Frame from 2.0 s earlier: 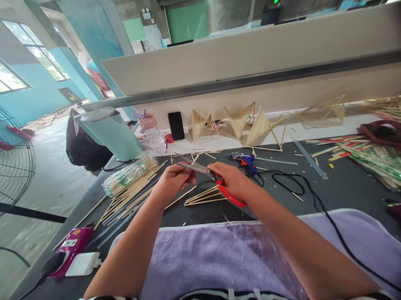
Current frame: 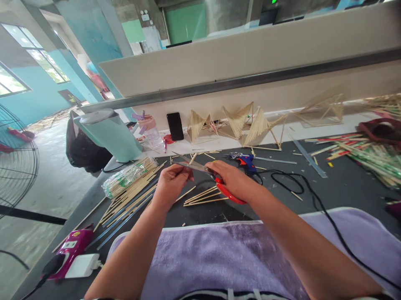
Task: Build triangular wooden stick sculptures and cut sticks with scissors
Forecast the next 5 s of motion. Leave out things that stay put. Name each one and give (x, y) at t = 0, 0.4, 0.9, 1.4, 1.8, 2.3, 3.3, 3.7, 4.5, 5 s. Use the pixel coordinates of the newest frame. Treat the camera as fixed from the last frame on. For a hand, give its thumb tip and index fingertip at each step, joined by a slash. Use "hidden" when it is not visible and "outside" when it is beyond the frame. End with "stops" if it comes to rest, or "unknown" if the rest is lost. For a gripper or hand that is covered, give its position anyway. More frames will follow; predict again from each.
pair of thin wooden sticks: (188, 165) (188, 165) (189, 165) (189, 165) (189, 166) (190, 165) (190, 166) (190, 166) (171, 166) (183, 167)
left hand: (190, 169)/(192, 176) (188, 172)/(193, 177) (193, 169)/(194, 177) (192, 168)/(195, 173) (191, 172)/(193, 177) (193, 169)/(195, 176) (194, 171)/(195, 175) (193, 171)/(195, 175) (177, 159)/(181, 163) (189, 168)/(190, 171)
right hand: (217, 179)/(203, 170) (216, 180)/(203, 170) (216, 179)/(203, 170) (217, 178)/(203, 168) (216, 180)/(204, 171) (216, 179)/(204, 170) (215, 181)/(205, 174) (215, 176)/(203, 170) (224, 175)/(209, 169) (219, 178)/(204, 172)

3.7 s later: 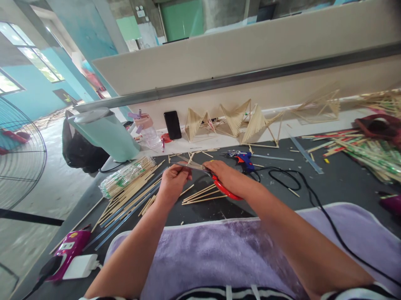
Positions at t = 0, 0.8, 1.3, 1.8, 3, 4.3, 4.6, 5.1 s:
pair of thin wooden sticks: (187, 165) (168, 165) (180, 166) (184, 165) (184, 170) (183, 172) (185, 171) (186, 169)
left hand: (190, 169)/(192, 174) (174, 158)/(178, 162) (185, 167)/(187, 169) (188, 167)/(191, 172) (189, 166)/(191, 172) (187, 172)/(193, 179) stops
right hand: (213, 174)/(201, 168) (222, 173)/(207, 167) (217, 176)/(202, 170) (216, 177)/(200, 168) (214, 185)/(200, 177) (219, 184)/(201, 174) stops

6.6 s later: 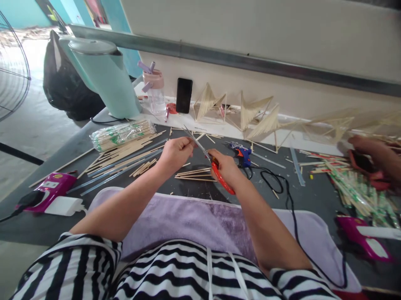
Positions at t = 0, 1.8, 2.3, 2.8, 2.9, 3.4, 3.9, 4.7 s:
red and yellow handled scissors: (212, 163) (216, 157) (218, 159) (217, 160) (217, 161) (218, 158) (221, 155) (215, 157)
pair of thin wooden sticks: (192, 142) (192, 141) (195, 145) (194, 146) (194, 146) (191, 140) (186, 134) (194, 141)
left hand: (192, 146)/(192, 156) (199, 141)/(198, 149) (200, 146)/(201, 153) (197, 147)/(197, 153) (197, 147)/(197, 154) (191, 142)/(196, 146) (186, 137)/(193, 135) (191, 146)/(195, 150)
right hand: (215, 169)/(204, 157) (217, 164)/(206, 150) (223, 168)/(207, 152) unknown

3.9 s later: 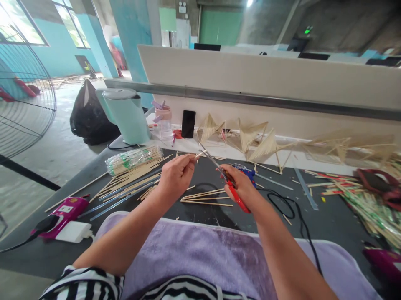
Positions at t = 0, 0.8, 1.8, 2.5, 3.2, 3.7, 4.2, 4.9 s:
red and yellow handled scissors: (226, 178) (220, 180) (232, 182) (202, 232) stops
pair of thin wooden sticks: (193, 160) (199, 166) (196, 158) (196, 184) hidden hidden (185, 172) (180, 185)
left hand: (193, 162)/(199, 160) (197, 170)/(201, 174) (197, 163)/(200, 166) (196, 184)/(196, 190) (201, 192)/(199, 197) (198, 195)/(198, 197) (195, 165)/(196, 167) (198, 168)/(201, 170)
right hand: (227, 185)/(216, 169) (224, 187)/(212, 172) (235, 188)/(222, 176) (210, 236)/(195, 220) (206, 193)/(203, 197) (204, 195)/(203, 198) (224, 176)/(221, 163) (219, 184)/(214, 183)

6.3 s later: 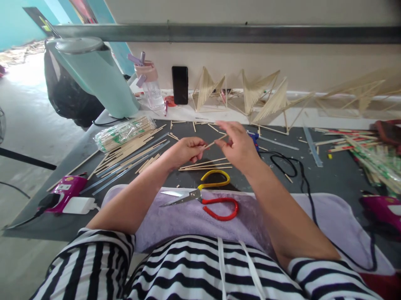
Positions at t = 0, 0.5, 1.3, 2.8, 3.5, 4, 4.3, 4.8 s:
pair of thin wooden sticks: (206, 148) (201, 155) (185, 134) (185, 139) (184, 137) (185, 138) (184, 123) (183, 105)
left hand: (206, 150)/(209, 152) (212, 150)/(209, 153) (190, 122)/(185, 125) (189, 126)/(188, 126) (190, 126)/(186, 127) (191, 127)/(187, 128) (193, 119)/(187, 121) (188, 92)/(190, 89)
right hand: (218, 140)/(215, 126) (216, 133)/(222, 118) (190, 174)/(186, 174) (194, 172)/(185, 171) (189, 171)/(186, 172) (191, 168)/(188, 174) (188, 164)/(190, 170) (186, 166)/(188, 173)

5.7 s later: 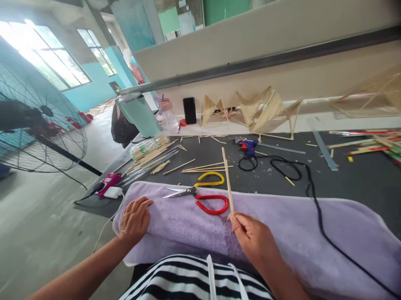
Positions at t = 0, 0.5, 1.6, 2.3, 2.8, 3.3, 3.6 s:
pair of thin wooden sticks: (228, 183) (233, 183) (245, 183) (238, 175) stops
left hand: (147, 211)/(151, 202) (155, 199)/(162, 195) (175, 178)/(178, 181) (177, 179)/(176, 182) (178, 176)/(176, 180) stops
right hand: (232, 217)/(229, 225) (232, 218)/(230, 223) (235, 216)/(231, 222) (233, 213)/(231, 218) stops

